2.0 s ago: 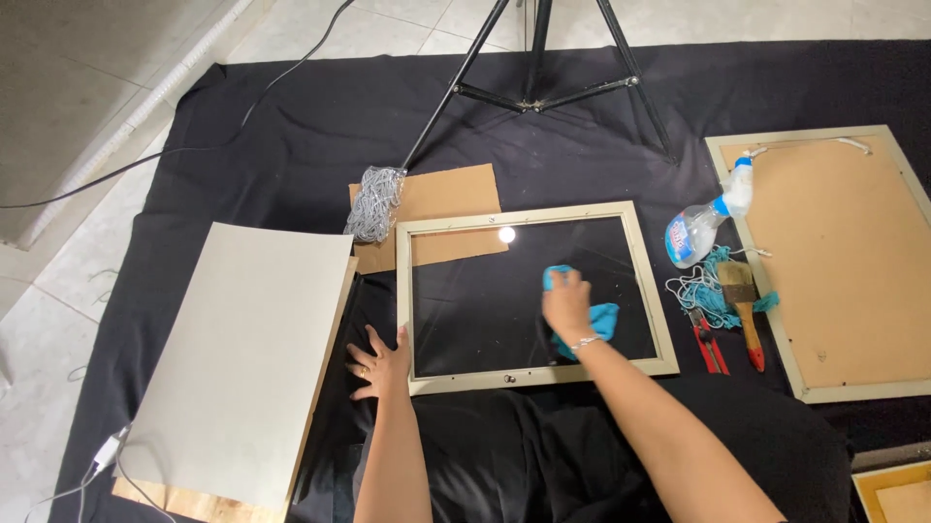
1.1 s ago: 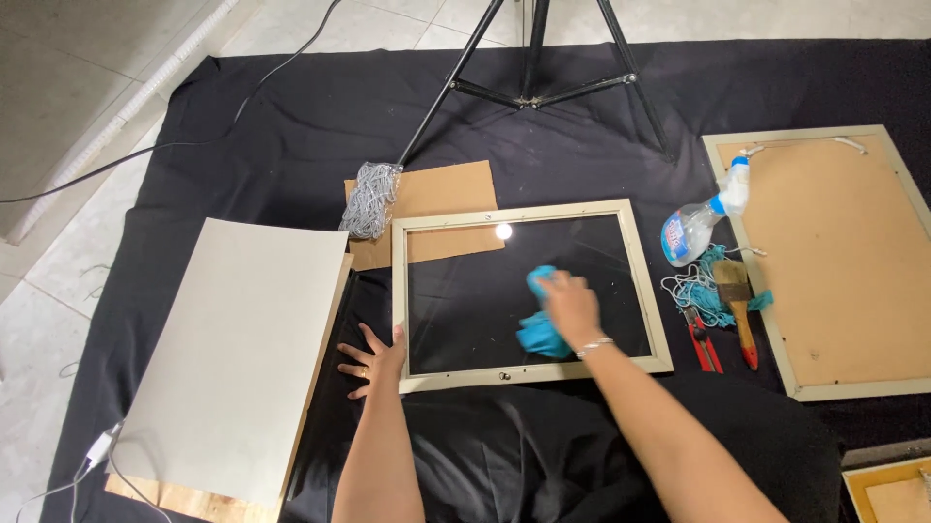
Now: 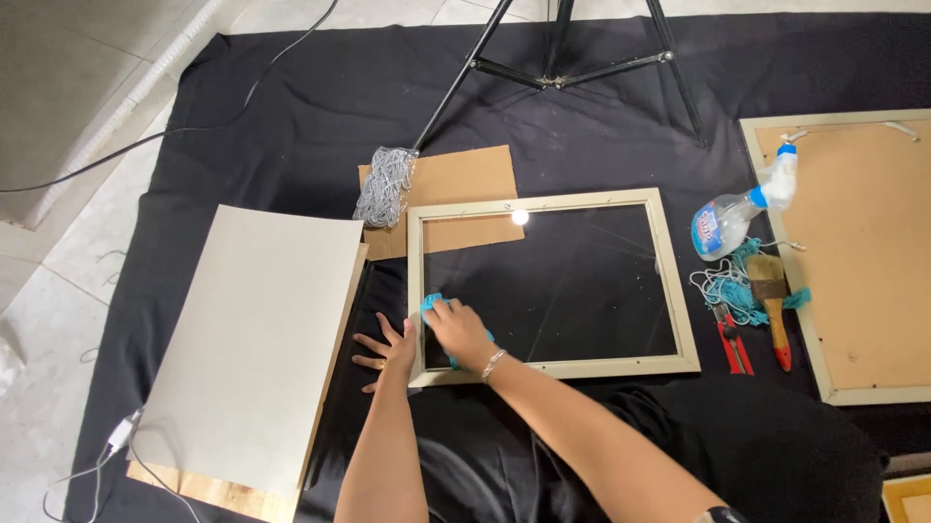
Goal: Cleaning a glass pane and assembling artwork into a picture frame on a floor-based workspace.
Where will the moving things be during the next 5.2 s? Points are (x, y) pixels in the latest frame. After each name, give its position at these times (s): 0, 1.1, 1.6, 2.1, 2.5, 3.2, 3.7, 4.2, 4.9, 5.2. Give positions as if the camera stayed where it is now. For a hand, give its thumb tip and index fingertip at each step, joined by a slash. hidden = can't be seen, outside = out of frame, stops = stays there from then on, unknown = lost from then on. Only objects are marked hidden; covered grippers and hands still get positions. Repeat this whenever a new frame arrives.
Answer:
turquoise cleaning cloth: (438, 314) (489, 326) (540, 321) (627, 324) (625, 324) (611, 325) (489, 339) (588, 327) (524, 328) (478, 329)
right hand: (439, 321)/(431, 315) (456, 334)/(449, 325) (543, 306)/(533, 304) (651, 302)/(650, 288) (652, 306)/(651, 291) (584, 311)/(580, 295) (439, 344)/(433, 338) (579, 311)/(575, 305) (471, 328)/(466, 328) (440, 340)/(432, 340)

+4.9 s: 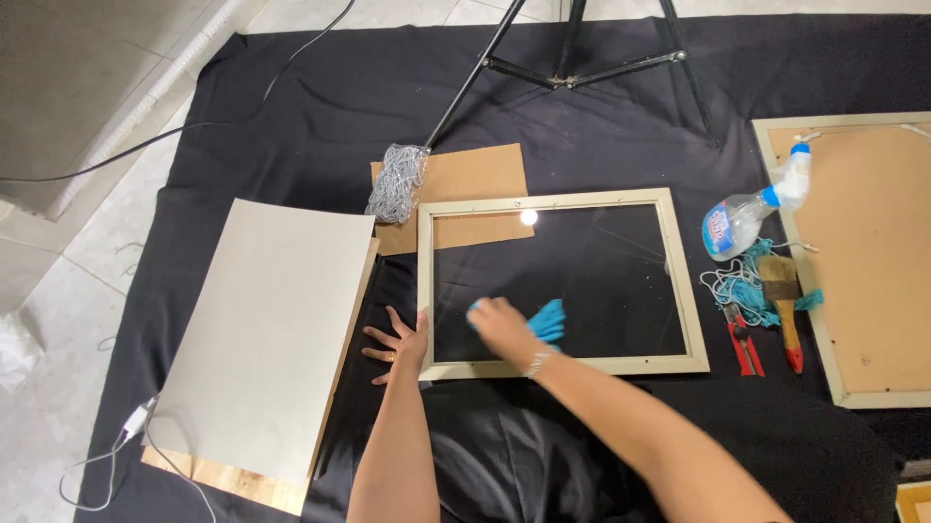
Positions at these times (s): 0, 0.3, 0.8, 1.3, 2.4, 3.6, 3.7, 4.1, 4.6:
turquoise cleaning cloth: (532, 321) (487, 321) (661, 326) (541, 320) (481, 338) (687, 328) (680, 330) (571, 330) (486, 335)
right hand: (480, 321)/(476, 320) (449, 331)/(441, 331) (667, 307)/(658, 308) (511, 328)/(500, 330) (441, 361)/(437, 362) (675, 341)/(674, 347) (657, 342)/(659, 346) (530, 341)/(535, 350) (464, 340)/(462, 338)

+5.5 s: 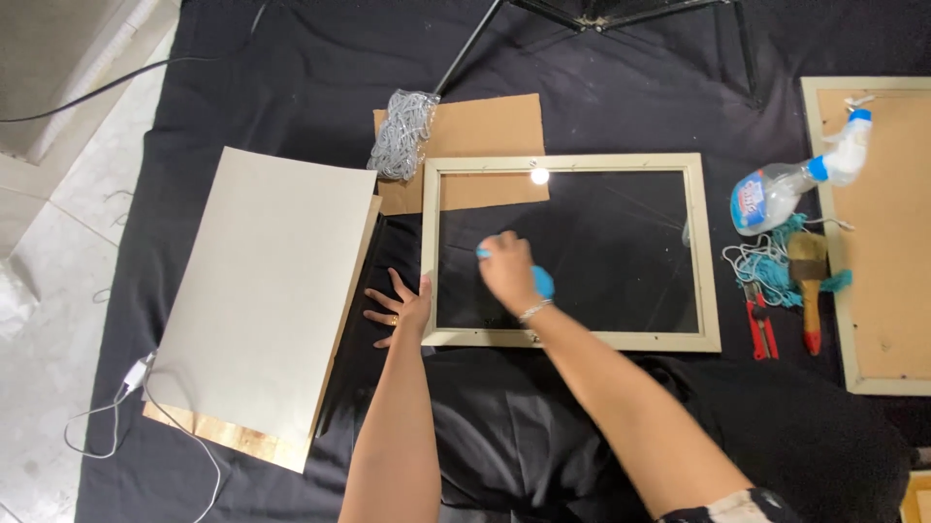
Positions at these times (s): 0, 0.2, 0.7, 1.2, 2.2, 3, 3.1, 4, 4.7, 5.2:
turquoise cleaning cloth: (528, 276) (473, 283) (616, 248) (592, 234) (611, 219) (580, 308) (645, 304) (761, 280) stops
paintbrush with red-tipped wooden handle: (809, 283) (809, 283) (809, 283) (809, 283) (809, 283) (809, 283) (809, 283) (840, 253) (492, 297) (559, 292)
right hand: (485, 259)/(486, 250) (426, 282)/(427, 262) (629, 236)/(623, 217) (561, 220)/(564, 201) (627, 197)/(626, 182) (581, 305)/(560, 280) (646, 290)/(623, 272) (848, 275)/(869, 281) (483, 291)/(494, 286) (574, 275)/(568, 267)

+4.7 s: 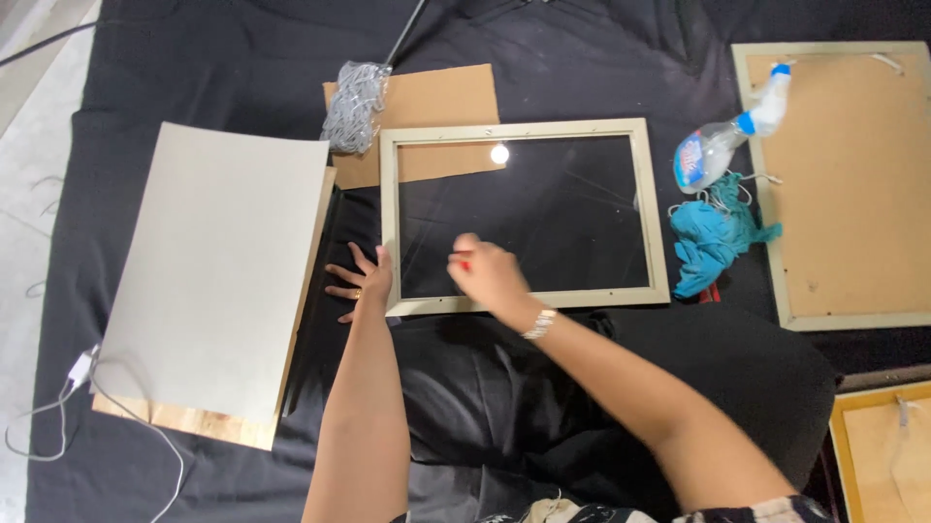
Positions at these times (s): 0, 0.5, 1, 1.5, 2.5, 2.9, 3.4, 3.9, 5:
paintbrush with red-tipped wooden handle: (464, 263) (529, 256) (541, 223) (434, 219) (381, 163) (544, 155) (569, 147) (375, 98) (546, 266)
left hand: (375, 246)/(349, 247) (367, 252)/(359, 254) (371, 244)/(372, 238) (365, 241)/(368, 239) (378, 231)/(375, 231) (382, 230)/(381, 230) (381, 229)/(383, 228) (374, 226)/(375, 226) (375, 237)/(377, 235)
right hand: (453, 262)/(464, 257) (541, 243)/(535, 236) (537, 213)/(547, 212) (445, 205)/(446, 204) (396, 149)/(398, 157) (558, 139)/(564, 140) (572, 133)/(582, 132) (373, 91)/(387, 117) (556, 263)/(555, 259)

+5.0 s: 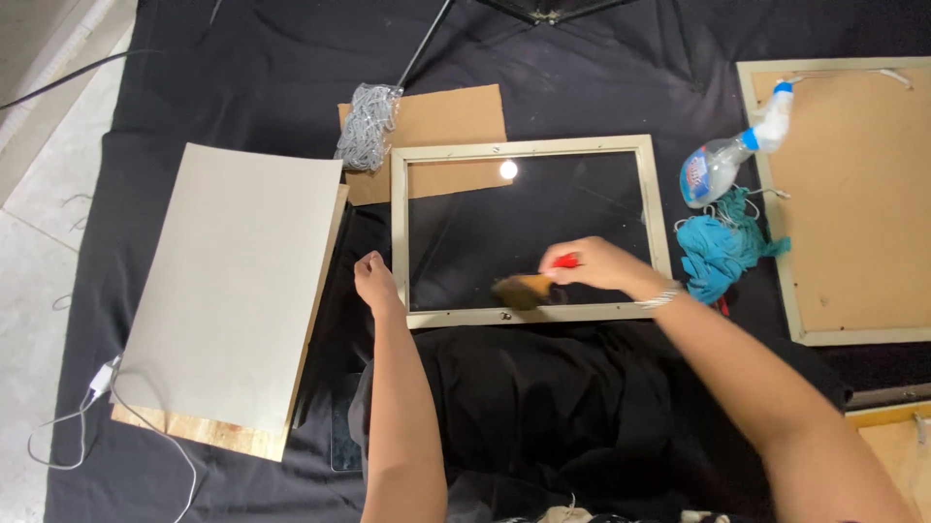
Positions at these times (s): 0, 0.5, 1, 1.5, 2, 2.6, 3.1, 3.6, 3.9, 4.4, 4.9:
paintbrush with red-tipped wooden handle: (535, 282) (675, 277) (644, 178) (624, 170) (384, 164) (628, 166) (486, 189) (466, 218) (642, 233) (444, 245) (569, 264)
left hand: (376, 257)/(379, 255) (380, 260)/(381, 256) (375, 257)/(377, 254) (374, 251)/(377, 248) (372, 248)/(376, 245) (373, 251)/(376, 247) (373, 250)/(376, 247) (355, 248)/(358, 246) (360, 250)/(364, 247) (359, 253)/(364, 250) (366, 270)/(367, 266)
right hand: (550, 279)/(549, 275) (677, 263)/(681, 265) (638, 151)/(649, 151) (630, 163)/(631, 157) (389, 170)/(391, 166) (647, 138)/(657, 140) (481, 172)/(490, 177) (469, 197)/(475, 208) (652, 206)/(660, 211) (434, 239)/(442, 239) (581, 246)/(584, 240)

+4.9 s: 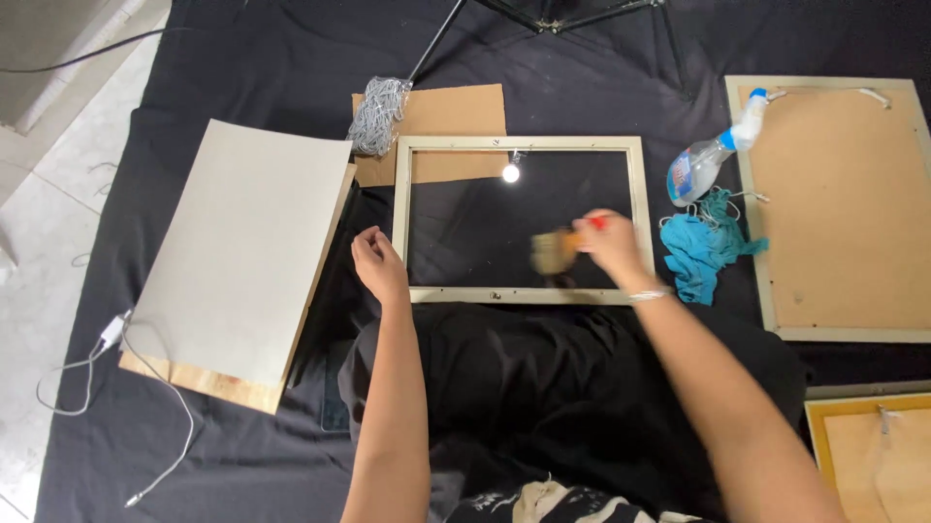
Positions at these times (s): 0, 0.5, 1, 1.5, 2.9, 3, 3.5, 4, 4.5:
paintbrush with red-tipped wooden handle: (567, 243) (551, 244) (447, 257) (643, 262) (711, 244) (702, 252) (648, 230) (557, 232) (454, 253)
left hand: (375, 236)/(376, 232) (363, 264)/(365, 257) (375, 272)/(375, 268) (408, 271)/(406, 267) (582, 327)/(567, 320) (575, 330)/(561, 323) (597, 362)/(594, 348) (530, 253)/(527, 251) (378, 257)/(379, 252)
right hand: (580, 225)/(583, 221) (547, 238)/(554, 242) (454, 241)/(457, 242) (652, 247)/(655, 246) (715, 226)/(724, 226) (709, 229)/(716, 232) (650, 208)/(658, 214) (548, 225)/(559, 229) (464, 233)/(465, 236)

